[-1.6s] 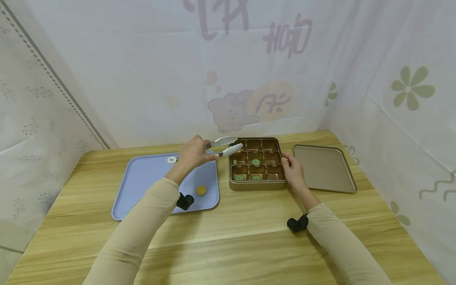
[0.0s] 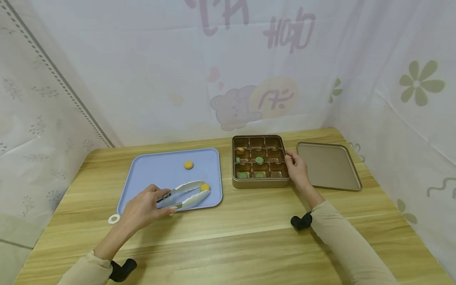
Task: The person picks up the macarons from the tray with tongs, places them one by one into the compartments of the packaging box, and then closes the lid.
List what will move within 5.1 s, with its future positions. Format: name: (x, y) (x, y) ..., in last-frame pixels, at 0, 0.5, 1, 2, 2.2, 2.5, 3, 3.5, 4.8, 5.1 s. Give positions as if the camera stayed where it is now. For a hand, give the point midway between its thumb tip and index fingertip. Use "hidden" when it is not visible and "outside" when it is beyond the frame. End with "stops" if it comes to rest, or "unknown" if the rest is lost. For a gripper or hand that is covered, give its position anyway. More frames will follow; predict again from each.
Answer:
white-tipped metal tongs: (175, 199) (175, 199) (178, 190) (217, 156) (223, 153) (231, 150) (236, 150) (237, 150) (168, 175) (163, 177)
yellow macaron: (205, 188) (205, 188) (207, 178) (241, 145) (246, 142) (253, 140) (258, 142) hidden (256, 150) (256, 150)
left hand: (165, 202) (165, 203) (167, 194) (207, 159) (213, 156) (223, 152) (230, 152) (230, 153) (160, 179) (154, 181)

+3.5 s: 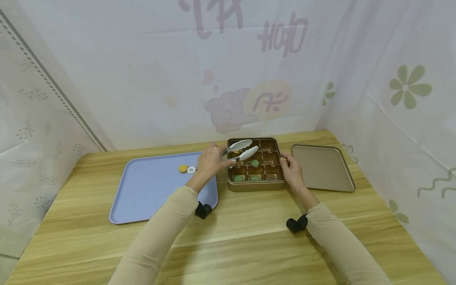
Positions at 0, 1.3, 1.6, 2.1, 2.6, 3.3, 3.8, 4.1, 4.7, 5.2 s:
white-tipped metal tongs: (232, 153) (163, 178) (158, 181) (158, 182) (158, 182) (164, 180) (180, 169) (194, 162) (221, 155) (236, 152)
yellow macaron: (183, 169) (183, 169) (183, 169) (183, 169) (183, 168) (188, 164) (205, 152) (219, 146) (245, 141) (259, 141)
left hand: (225, 156) (154, 183) (148, 185) (148, 187) (149, 188) (153, 184) (170, 173) (185, 166) (212, 158) (228, 154)

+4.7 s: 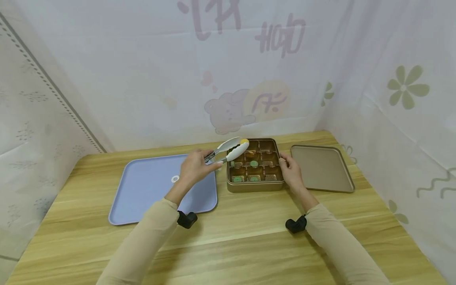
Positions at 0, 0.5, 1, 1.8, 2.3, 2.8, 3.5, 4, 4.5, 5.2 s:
white-tipped metal tongs: (220, 155) (235, 152) (245, 151) (250, 153) (245, 155) (214, 163) (131, 181) (88, 195) (85, 200) (85, 201)
yellow macaron: (244, 142) (258, 141) (267, 141) hidden hidden (266, 152) stops
left hand: (212, 158) (228, 154) (238, 153) (242, 155) (238, 157) (205, 166) (122, 186) (82, 204) (74, 209) (75, 209)

